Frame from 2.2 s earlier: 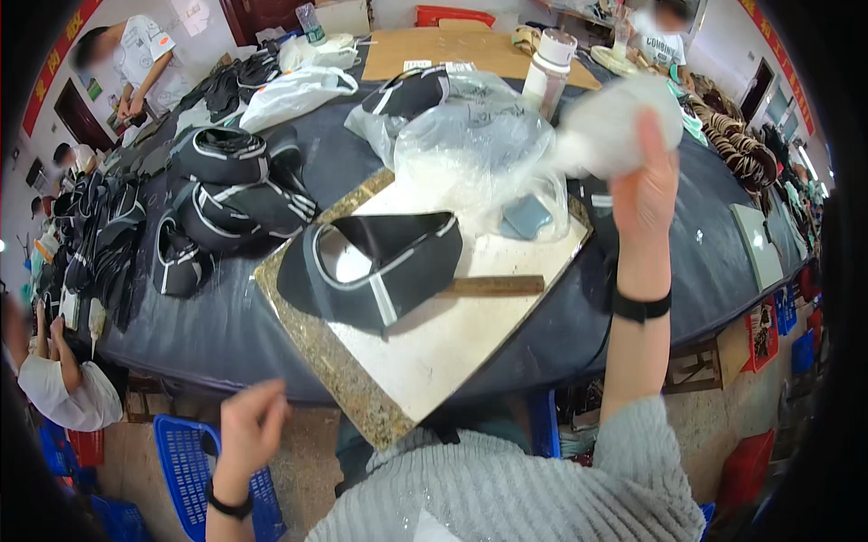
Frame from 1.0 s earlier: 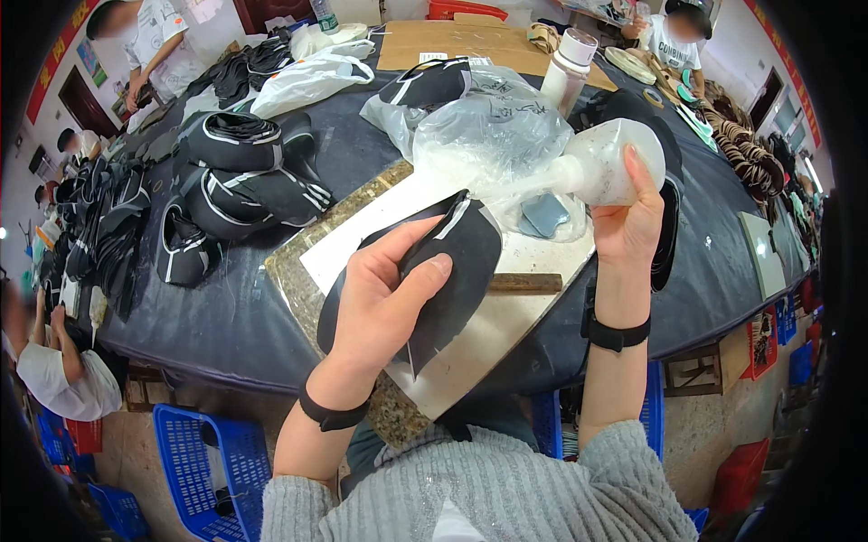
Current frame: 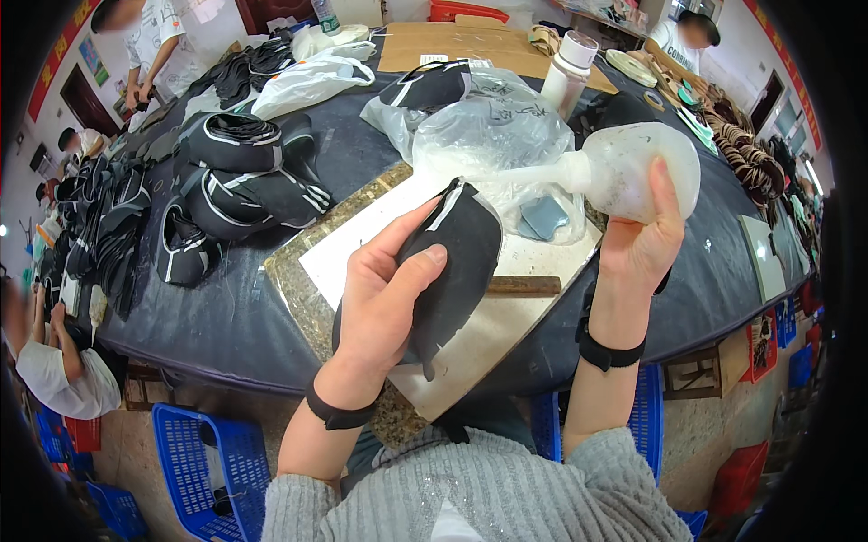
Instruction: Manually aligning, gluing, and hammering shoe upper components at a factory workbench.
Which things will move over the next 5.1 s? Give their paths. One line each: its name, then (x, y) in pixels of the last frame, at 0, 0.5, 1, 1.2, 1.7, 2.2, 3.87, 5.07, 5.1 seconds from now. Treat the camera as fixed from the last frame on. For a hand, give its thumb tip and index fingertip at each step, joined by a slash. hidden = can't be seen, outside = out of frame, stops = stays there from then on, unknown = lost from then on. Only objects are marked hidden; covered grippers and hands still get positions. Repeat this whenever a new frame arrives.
translucent glue squeeze bottle: (631, 171) (631, 169) (633, 195) (654, 182) (647, 182) (638, 185) (607, 112) (605, 131) (606, 128)
black shoe upper with grey trim: (445, 275) (442, 270) (437, 261) (438, 262) (438, 260) (435, 256) (403, 228) (373, 257) (373, 257)
left hand: (440, 252)/(442, 201) (428, 244)/(431, 190) (419, 239)/(423, 184) (419, 242)/(422, 183) (412, 249)/(415, 182) (409, 247)/(414, 182) (420, 279)/(410, 224) (402, 285)/(390, 275) (401, 285)/(390, 276)
right hand: (656, 159)/(656, 142) (655, 157)/(660, 137) (661, 187)/(683, 149) (669, 187)/(706, 159) (676, 193)/(701, 155) (671, 207)/(682, 159) (575, 138)/(573, 136) (579, 155)/(577, 150) (580, 149)/(578, 145)

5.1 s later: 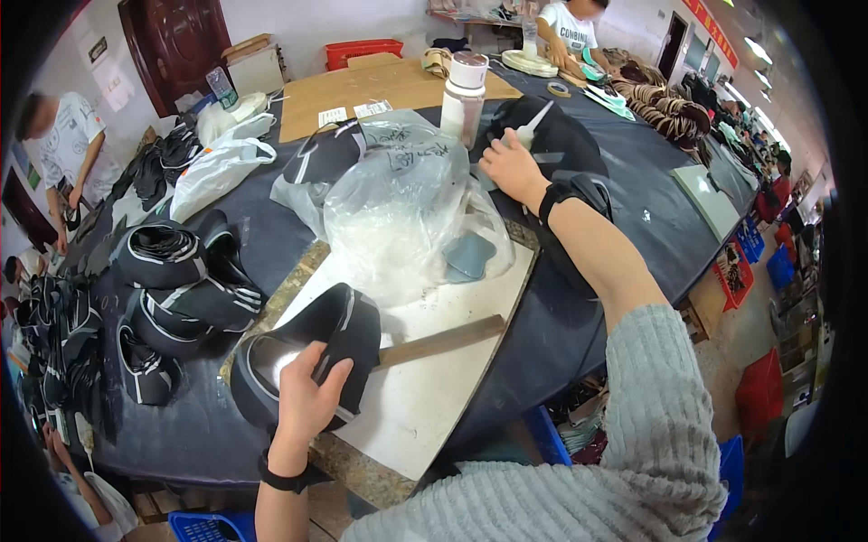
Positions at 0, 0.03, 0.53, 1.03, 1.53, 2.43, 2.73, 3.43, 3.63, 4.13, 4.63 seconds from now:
translucent glue squeeze bottle: (513, 144) (514, 139) (502, 146) (495, 156) stops
black shoe upper with grey trim: (312, 352) (311, 353) (314, 352) (265, 336) (274, 344) (208, 302) (292, 212) (319, 249) stops
black shoe upper with grey trim: (325, 154) (325, 154) (325, 154) (325, 154) (325, 154) (325, 154) (325, 154) (307, 96) (255, 95) (350, 358) (357, 396)
left hand: (350, 364)/(337, 357) (349, 365)/(336, 358) (352, 360)/(341, 355) (259, 356)/(257, 341) (268, 363)/(268, 359) (182, 313)/(176, 291) (319, 225)/(303, 228) (307, 103)/(301, 80) (301, 96)/(305, 72) (356, 350)/(341, 348) (332, 384)/(356, 377)
right hand: (493, 174)/(490, 170) (492, 168)/(489, 165) (480, 178)/(479, 177) (397, 272)/(390, 266) (488, 91)/(492, 86) (520, 98)/(520, 97) (520, 100)/(523, 101) (527, 92)/(537, 68) (494, 105)/(490, 87) (415, 316)/(379, 310) (416, 372)/(363, 357)

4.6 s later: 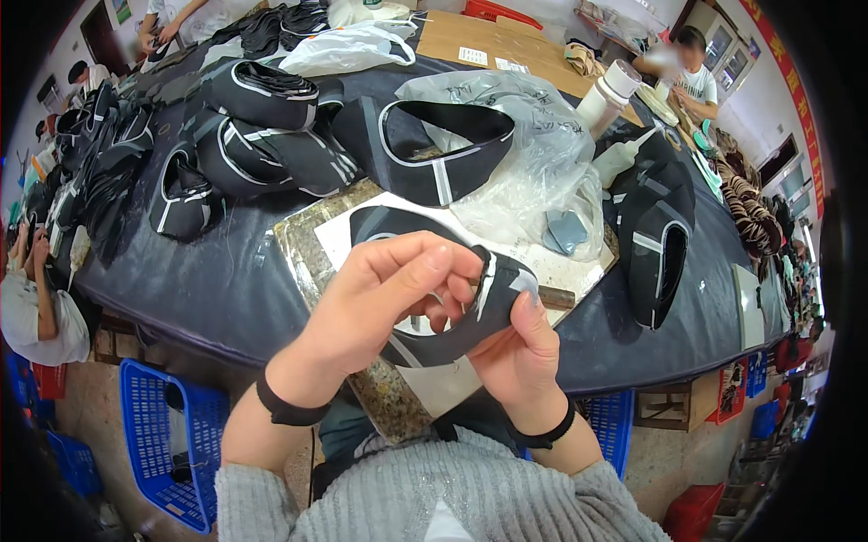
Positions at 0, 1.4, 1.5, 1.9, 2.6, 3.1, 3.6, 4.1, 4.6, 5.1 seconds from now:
black shoe upper with grey trim: (454, 298) (417, 428) (415, 423) (420, 424) (417, 429) (412, 431) (416, 427) (406, 422) stops
hammer with wooden handle: (480, 282) (480, 282) (480, 282) (480, 282) (480, 282) (480, 282) (480, 282) (480, 282) (500, 371) (488, 413)
left hand: (459, 268)/(476, 274) (399, 430)/(398, 404) (395, 424)/(399, 403) (392, 431)/(404, 407) (400, 411)/(411, 398) (397, 414)/(414, 402) (398, 426)/(412, 405) stops
right hand: (532, 295)/(472, 264) (435, 442)/(438, 405) (432, 438)/(430, 401) (434, 438)/(435, 405) (441, 425)/(439, 408) (447, 435)/(443, 428) (451, 417)/(434, 406) (471, 308)/(460, 286) (492, 370)/(492, 350) (489, 428)/(502, 412)

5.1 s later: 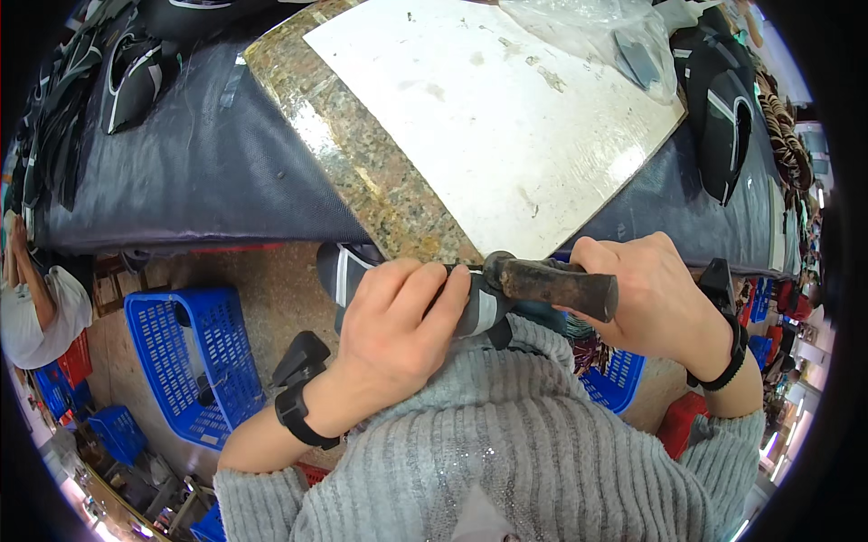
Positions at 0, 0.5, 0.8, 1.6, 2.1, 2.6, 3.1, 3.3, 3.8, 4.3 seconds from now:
black shoe upper with grey trim: (454, 298) (451, 299) (451, 297) (445, 295) (453, 298) (457, 302) (453, 304) (439, 316) (209, 373) (449, 286)
hammer with wooden handle: (570, 282) (571, 270) (552, 279) (556, 273) (575, 285) (591, 123) (714, 154) stops
left hand: (445, 305)/(463, 274) (449, 306)/(449, 275) (451, 306)/(448, 280) (456, 304)/(443, 293) (455, 301)/(442, 290) (440, 303)/(454, 269) (437, 293)/(394, 237) (430, 303)/(380, 265) (210, 377)/(158, 339) (368, 134)/(357, 37)
right hand: (569, 304)/(590, 282) (545, 303)/(587, 275) (542, 298)/(586, 271) (524, 298)/(570, 259) (557, 313)/(589, 274) (567, 138)/(586, 123) (477, 312)/(476, 229) (470, 338)/(469, 285) (410, 424)/(312, 186) (420, 127)/(358, 99)

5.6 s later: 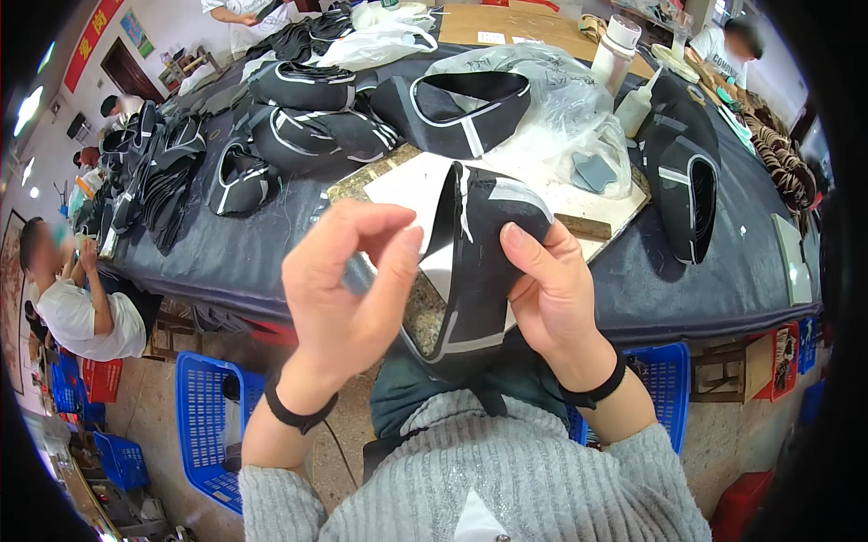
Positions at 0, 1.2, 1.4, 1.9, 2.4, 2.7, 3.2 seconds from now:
black shoe upper with grey trim: (477, 264) (479, 279) (479, 280) (478, 279) (485, 298) stops
left hand: (417, 237)/(415, 222) (430, 270)/(435, 264) (431, 267)/(434, 263) (427, 261)/(432, 261) (459, 255)/(477, 253) (472, 265)/(478, 266) (476, 257)/(484, 265)
right hand: (512, 234)/(491, 208) (481, 280)/(475, 243) (477, 279)/(473, 244) (474, 273)/(468, 241) (504, 263)/(473, 245) (502, 271)/(473, 252) (508, 273)/(479, 249)

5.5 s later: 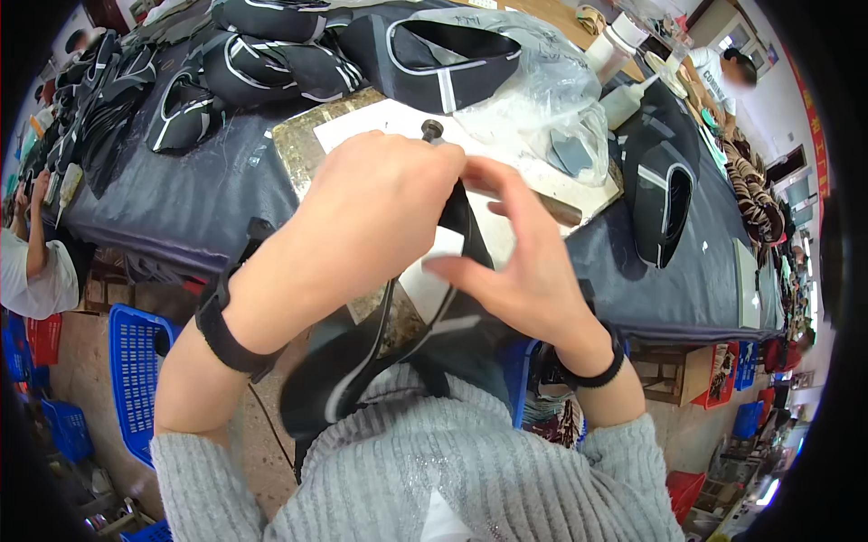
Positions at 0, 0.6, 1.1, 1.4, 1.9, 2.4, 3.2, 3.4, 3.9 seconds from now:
black shoe upper with grey trim: (427, 305) (447, 310) (566, 253) (641, 220) (660, 293) (633, 288) (629, 310) (635, 301) (647, 267)
left hand: (427, 184)/(432, 178) (447, 224)/(461, 223) (492, 152)/(522, 210) (573, 262)/(582, 246) (672, 159)/(662, 166) (638, 232)/(638, 237) (645, 248)/(642, 250) (633, 228)/(645, 221) (629, 230)/(632, 228)
right hand: (467, 227)/(484, 164) (487, 225)/(478, 225) (612, 188)/(609, 204) (703, 188)/(697, 195) (686, 241)/(679, 245) (670, 239)/(658, 237) (654, 246)/(650, 250) (690, 224)/(669, 224) (671, 257)/(664, 238)

